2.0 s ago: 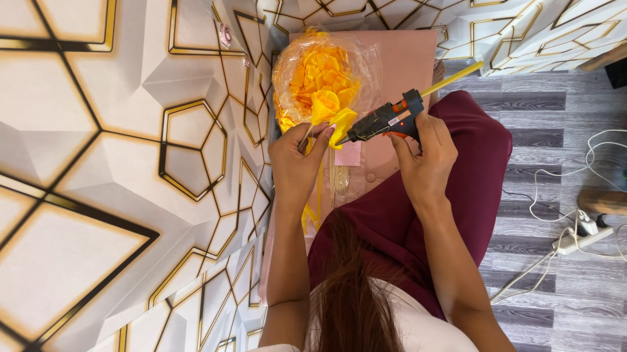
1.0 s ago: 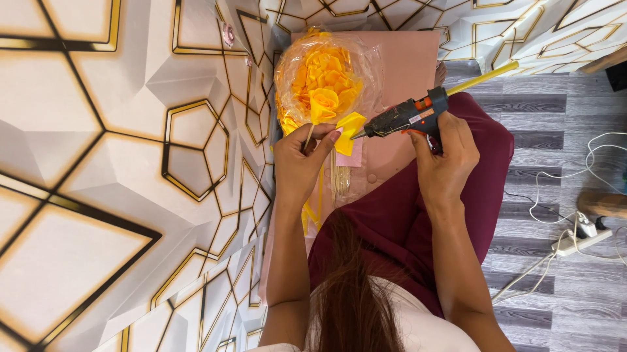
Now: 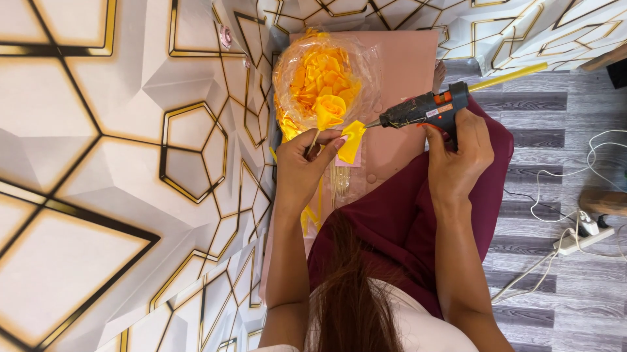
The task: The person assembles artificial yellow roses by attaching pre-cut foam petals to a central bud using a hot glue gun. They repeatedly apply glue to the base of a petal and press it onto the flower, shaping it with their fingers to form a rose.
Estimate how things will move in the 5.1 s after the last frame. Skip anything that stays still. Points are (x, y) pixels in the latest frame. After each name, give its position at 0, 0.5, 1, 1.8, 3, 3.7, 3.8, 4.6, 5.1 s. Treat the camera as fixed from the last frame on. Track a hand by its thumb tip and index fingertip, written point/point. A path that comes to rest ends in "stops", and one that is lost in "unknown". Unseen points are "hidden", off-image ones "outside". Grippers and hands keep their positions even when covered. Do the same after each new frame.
black hot glue gun: (426, 109) (421, 106) (424, 105) (359, 151) (378, 138) stops
yellow rose on a stick: (330, 110) (332, 111) (324, 108) (315, 108) (310, 116) (348, 177) (351, 175) (364, 183) (365, 190)
yellow petal: (351, 140) (351, 142) (346, 139) (351, 137) (389, 144) (377, 186) (379, 185) (389, 179) (396, 183)
left hand: (341, 142)/(340, 134) (341, 143)/(342, 135) (335, 139)/(336, 132) (335, 137)/(338, 124) (316, 137)/(348, 152) (366, 183)/(351, 182) (368, 180)/(355, 181) (376, 187)/(373, 178) (387, 170)/(366, 178)
right hand: (425, 119)/(452, 113) (420, 117)/(446, 109) (417, 119)/(446, 109) (362, 140)/(366, 129) (401, 160)/(407, 151) (385, 206)/(390, 196) (385, 205)/(390, 197) (387, 204)/(392, 197) (393, 210)/(401, 203)

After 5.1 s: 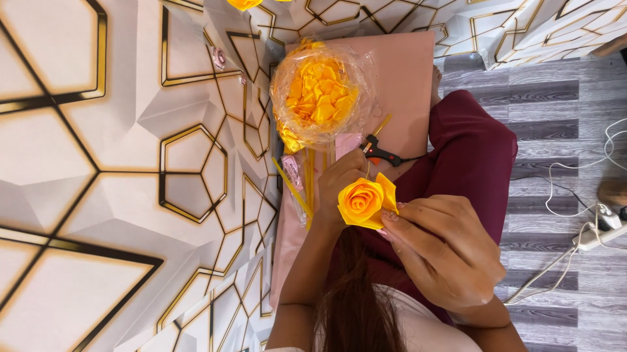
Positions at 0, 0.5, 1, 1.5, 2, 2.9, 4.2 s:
yellow petal: (384, 198) (388, 198) (386, 187) (382, 183) (379, 184) hidden hidden
left hand: (382, 179)/(362, 188) (382, 176)/(357, 192) (381, 187)/(366, 184) (376, 193)/(366, 186) (367, 195)/(363, 191) (360, 198)/(360, 187) (372, 180)/(360, 183)
right hand: (383, 225)/(389, 218) (406, 223)/(415, 197) (397, 194)/(417, 179) (391, 187)/(408, 174) (393, 190)/(407, 175) (358, 212)/(428, 176) (342, 200)/(415, 171)

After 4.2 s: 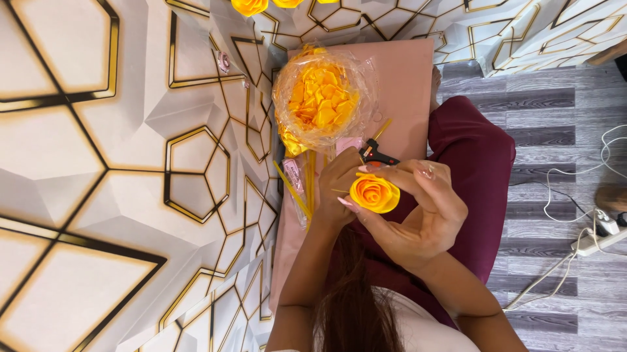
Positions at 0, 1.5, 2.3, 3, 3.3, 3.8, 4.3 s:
yellow rose on a stick: (373, 193) (359, 182) (380, 192) (384, 203) (384, 194) (389, 191) (359, 179)
left hand: (376, 180)/(363, 184) (367, 170)/(352, 185) (373, 198)/(379, 203) (381, 187)/(378, 202) (376, 187)/(371, 199) (380, 185)/(389, 174) (400, 169)/(364, 177)
right hand: (346, 200)/(420, 170) (412, 207)/(419, 181) (393, 206)/(393, 193) (412, 211)/(398, 208) (398, 212)/(397, 197) (382, 195)/(391, 197) (399, 195)/(423, 186)

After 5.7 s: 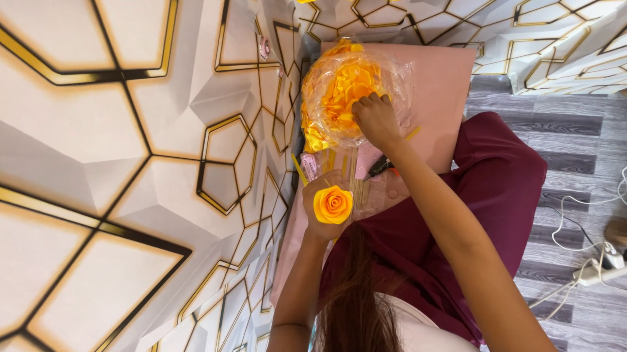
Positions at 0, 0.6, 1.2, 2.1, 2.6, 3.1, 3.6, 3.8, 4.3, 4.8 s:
black hot glue gun: (380, 165) (380, 165) (380, 165) (458, 137) (448, 136) (444, 137) (440, 141) (439, 143) stops
yellow rose on a stick: (333, 204) (339, 168) (341, 154) (372, 149) (371, 130) (355, 128) (359, 132) (360, 134) (353, 133) (344, 135)
yellow petal: hidden (412, 173) (400, 158) (421, 154) (410, 160) (391, 151) (393, 154) (394, 156) (387, 157) (383, 159)
left hand: (358, 193)/(344, 191) (376, 185)/(369, 183) (376, 166)/(376, 159) (403, 166)/(400, 159) (399, 159)/(396, 156) (379, 154)/(378, 152) (380, 159)/(377, 156) (380, 161)/(377, 158) (374, 161)/(375, 160) (371, 161)/(372, 160)
right hand: (356, 117)/(355, 111) (415, 182)/(410, 166) (413, 160)/(423, 148) (431, 152)/(439, 133) (427, 158)/(440, 141) (450, 154)/(471, 149) (446, 157)/(468, 150) stops

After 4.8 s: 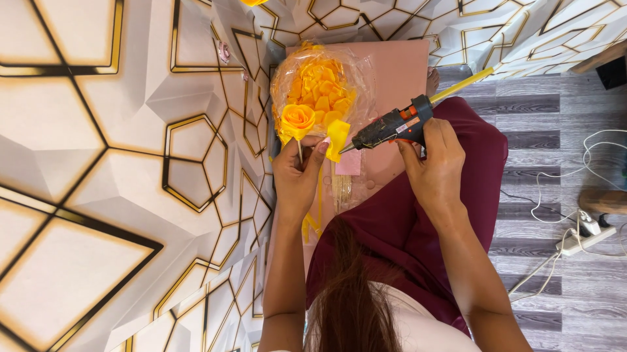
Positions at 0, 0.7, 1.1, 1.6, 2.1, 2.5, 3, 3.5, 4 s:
black hot glue gun: (394, 124) (401, 119) (407, 113) (406, 111) (390, 111) (369, 150) (382, 140) stops
yellow rose on a stick: (297, 120) (297, 127) (298, 130) (307, 132) (299, 134) (306, 126) (345, 126) (357, 134) (307, 141)
yellow petal: (336, 139) (338, 147) (338, 152) (342, 155) (343, 153) (354, 150) (380, 172) (384, 183) (375, 164)
left hand: (324, 142)/(327, 142) (326, 149)/(329, 149) (327, 154)/(330, 152) (329, 159)/(333, 155) (325, 157)/(328, 150) (335, 154)/(337, 147) (366, 164)/(366, 162) (375, 169)/(378, 165) (317, 160)/(328, 174)
right hand: (400, 138)/(418, 126) (407, 131)/(426, 119) (412, 128)/(431, 117) (411, 126)/(430, 115) (388, 126)/(403, 120) (369, 139)/(377, 129) (384, 159)/(362, 156) (392, 173)/(381, 173) (382, 177)/(382, 169)

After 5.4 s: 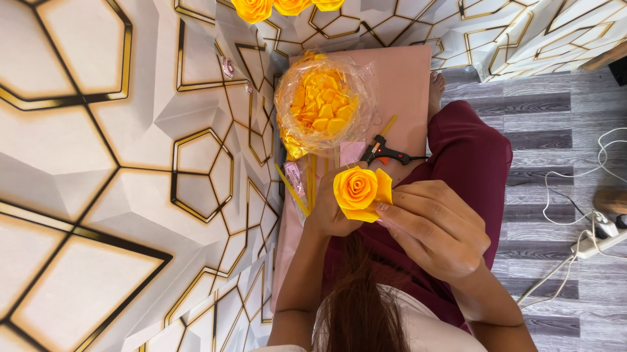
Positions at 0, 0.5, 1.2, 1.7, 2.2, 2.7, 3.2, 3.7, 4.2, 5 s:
yellow rose on a stick: (356, 188) (356, 189) (353, 191) (359, 186) (366, 194) (365, 194) (366, 193) (365, 193) (375, 198) (344, 165)
yellow petal: (376, 198) (381, 196) (381, 191) (380, 173) (380, 173) (376, 173) (377, 174) hidden hidden hidden
left hand: (372, 209)/(365, 198) (372, 198)/(363, 188) (373, 191)/(357, 189) (366, 188)/(360, 187) (358, 192)/(361, 192) (356, 194)/(360, 195) (350, 200)/(361, 197) (343, 197)/(357, 199) (353, 201)/(353, 197) (349, 164)/(354, 160)
right hand: (382, 207)/(379, 212) (383, 205)/(381, 211) (378, 206)/(378, 211) (389, 206)/(392, 198) (398, 187)/(405, 173) (394, 183)/(400, 166) (391, 187)/(399, 166) (392, 186)/(395, 166) (387, 187)/(398, 158) (364, 174)/(364, 169)

